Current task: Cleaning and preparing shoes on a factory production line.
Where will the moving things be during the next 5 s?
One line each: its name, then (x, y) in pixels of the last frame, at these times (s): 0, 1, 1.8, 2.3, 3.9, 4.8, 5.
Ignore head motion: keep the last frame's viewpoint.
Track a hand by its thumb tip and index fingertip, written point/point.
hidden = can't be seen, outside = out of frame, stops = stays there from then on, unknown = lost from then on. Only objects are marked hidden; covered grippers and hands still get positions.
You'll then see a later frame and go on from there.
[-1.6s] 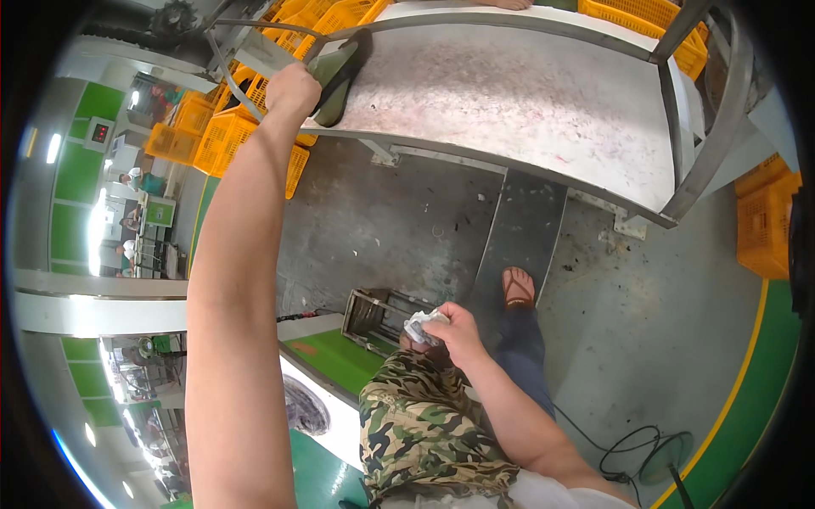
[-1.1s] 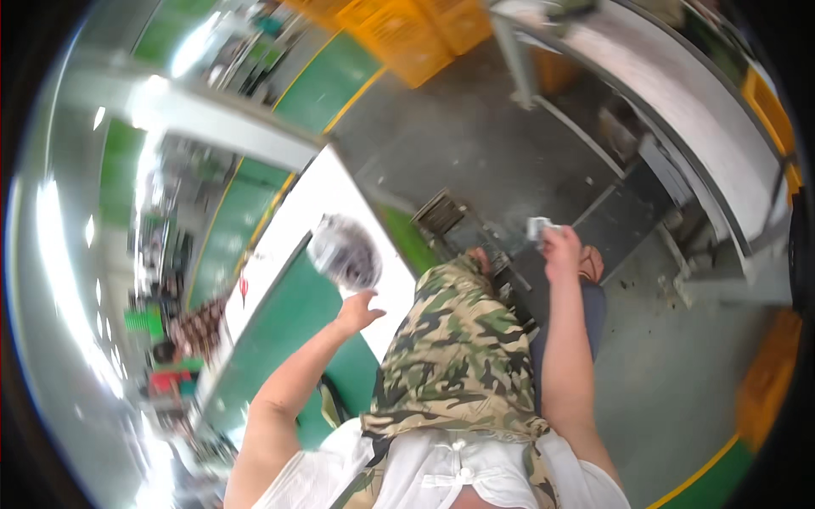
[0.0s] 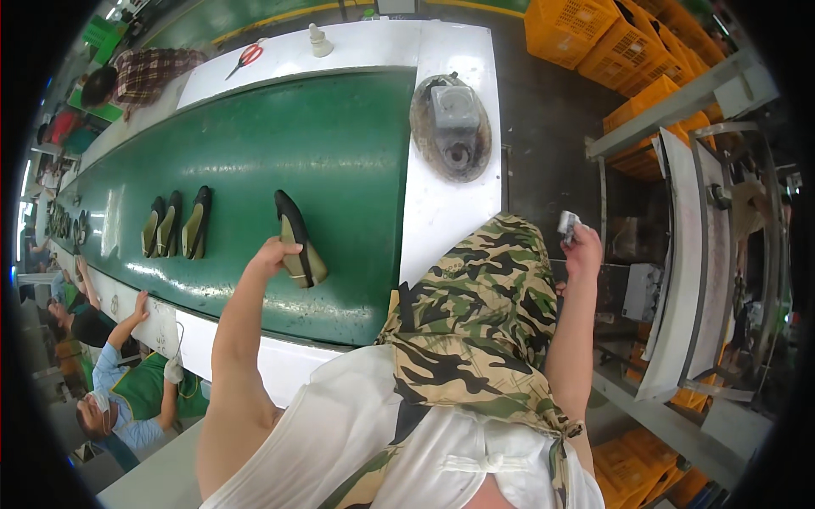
crumpled white cleaning cloth: (568, 225) (506, 204) (526, 157) (515, 215) (578, 262) (572, 261) (566, 263)
olive and black flat shoe: (298, 239) (473, 213) (492, 232) (497, 245) (782, 199) (754, 212) (760, 200)
left hand: (300, 253)/(298, 247) (460, 246)/(469, 215) (465, 264)/(478, 232) (468, 249)/(493, 229) (765, 197)/(772, 168) (745, 191)/(758, 177) (652, 200)/(668, 185)
right hand: (576, 223)/(579, 224) (508, 195)/(517, 198) (529, 160)/(539, 164) (520, 220)/(531, 219) (582, 261)/(581, 265) (575, 261)/(574, 263) (570, 264)/(571, 266)

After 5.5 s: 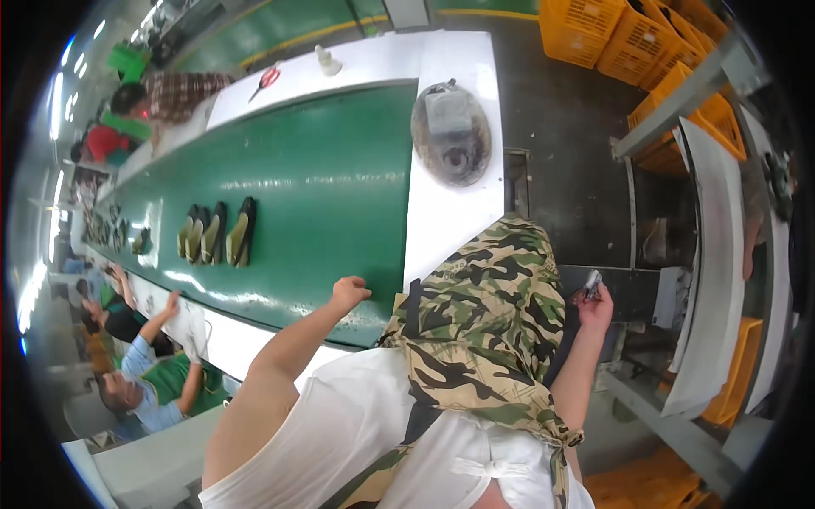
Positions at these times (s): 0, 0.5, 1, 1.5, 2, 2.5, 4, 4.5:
crumpled white cleaning cloth: (592, 284) (595, 253) (574, 251) (589, 285) (597, 302) stops
left hand: (369, 291)/(364, 282) (373, 264)/(370, 258) (419, 243)/(425, 228) unknown
right hand: (600, 282)/(600, 281) (606, 254)/(606, 253) (587, 251)/(587, 250) (600, 287)/(602, 289) (606, 310)/(607, 310) stops

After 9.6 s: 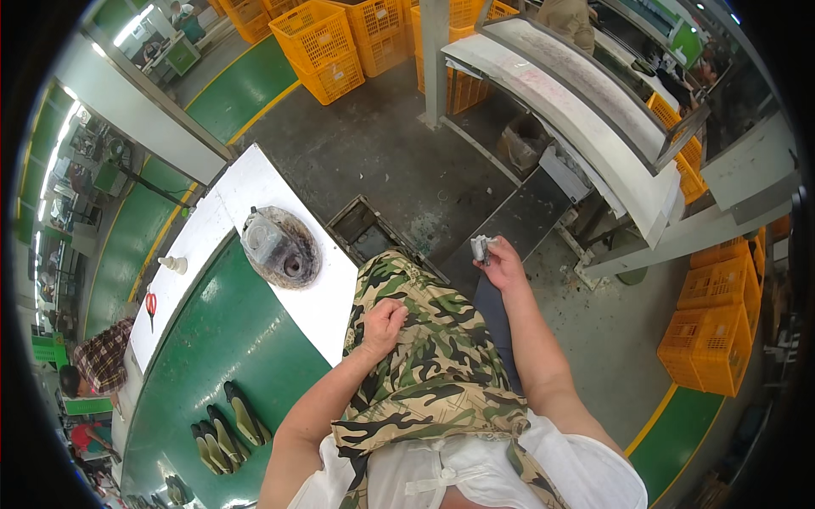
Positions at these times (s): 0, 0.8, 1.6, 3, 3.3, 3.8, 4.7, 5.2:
crumpled white cleaning cloth: (481, 248) (482, 247) (482, 247) (483, 247) (481, 246) (482, 242) (344, 233) (300, 259)
olive and black flat shoe: (246, 412) (246, 412) (246, 412) (246, 412) (246, 412) (246, 412) (176, 402) (192, 396)
left hand: (404, 310)/(402, 313) (408, 313)/(401, 313) (405, 311)/(402, 313) (408, 313)/(404, 310) (399, 316)/(396, 306) (279, 391)/(259, 386) (279, 404)/(259, 402) (282, 405)/(262, 405)
right hand: (491, 244)/(494, 243) (492, 245)/(493, 243) (492, 244)/(495, 244) (492, 244)/(495, 243) (491, 244)/(493, 239) (492, 238)/(491, 237) (345, 230)/(349, 227) (308, 258)/(306, 256)

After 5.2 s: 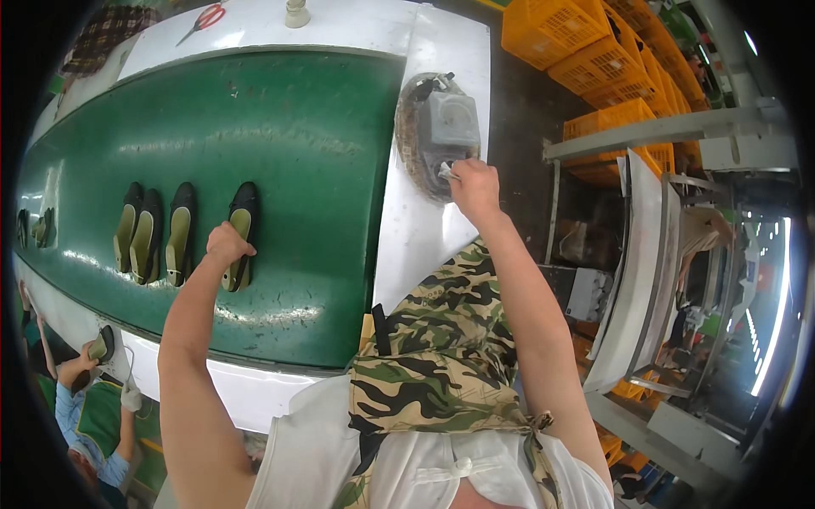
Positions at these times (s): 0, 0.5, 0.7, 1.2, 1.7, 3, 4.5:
crumpled white cleaning cloth: (447, 171) (446, 172) (455, 176) (470, 199) (484, 219) (565, 238) (552, 291)
olive and black flat shoe: (239, 235) (240, 236) (243, 235) (254, 235) (393, 228) (483, 268) (577, 263)
left hand: (252, 253)/(227, 233) (252, 254)/(228, 232) (253, 251)/(229, 230) (260, 246)/(246, 235) (398, 257)/(398, 219) (453, 312)/(470, 265) (543, 288)/(556, 249)
right hand: (454, 178)/(456, 176) (453, 180)/(453, 178) (463, 180)/(464, 175) (476, 198)/(481, 203) (487, 220)/(494, 221) (571, 244)/(572, 239) (553, 295)/(554, 288)

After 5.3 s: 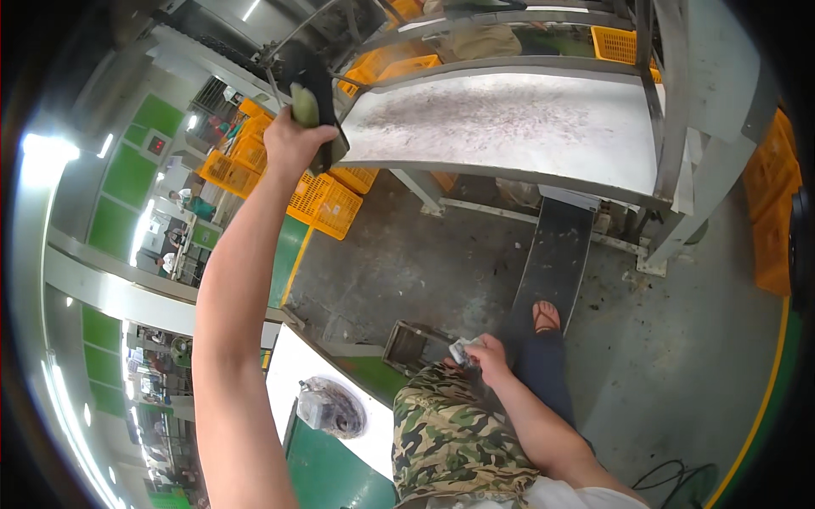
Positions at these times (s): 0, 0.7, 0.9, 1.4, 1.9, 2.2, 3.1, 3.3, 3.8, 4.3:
crumpled white cleaning cloth: (463, 350) (463, 354) (471, 346) (493, 337) (469, 334) (443, 346) (367, 428) (365, 425) (342, 431) (314, 417)
olive and black flat shoe: (309, 104) (354, 126) (357, 120) (357, 120) hidden hidden hidden hidden hidden hidden
olive and black flat shoe: outside outside outside outside outside (381, 507) (332, 474) (330, 484) (335, 462) (334, 468)
left hand: (333, 133)/(299, 113) (345, 163)/(316, 134) (342, 334)/(314, 300) outside outside outside (375, 474)/(356, 455) (371, 472)/(347, 453) (373, 462)/(354, 448) (370, 481)/(366, 449)
right hand: (468, 346)/(473, 346) (467, 351)/(472, 348) (480, 343)/(484, 339) (497, 329)/(495, 329) (470, 327)/(466, 326) (447, 341)/(444, 339) (364, 426)/(368, 420) (361, 424)/(365, 418) (337, 430)/(342, 423) (313, 415)/(317, 410)

